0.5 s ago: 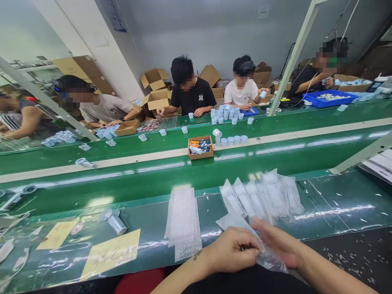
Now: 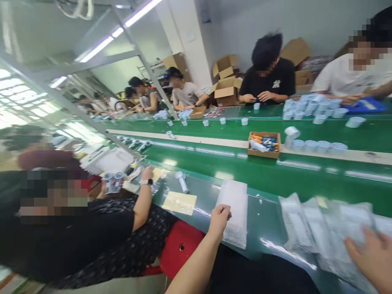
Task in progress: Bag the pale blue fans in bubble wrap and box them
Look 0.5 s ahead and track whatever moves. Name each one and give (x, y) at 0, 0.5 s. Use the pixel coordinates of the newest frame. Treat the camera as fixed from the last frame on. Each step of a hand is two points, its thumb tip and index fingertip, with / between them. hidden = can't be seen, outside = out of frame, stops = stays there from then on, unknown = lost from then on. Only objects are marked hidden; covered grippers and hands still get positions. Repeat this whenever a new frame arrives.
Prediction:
pale blue fan in a bubble wrap bag: (338, 249) (330, 224)
left hand: (228, 206)/(229, 209) (193, 180)/(192, 185)

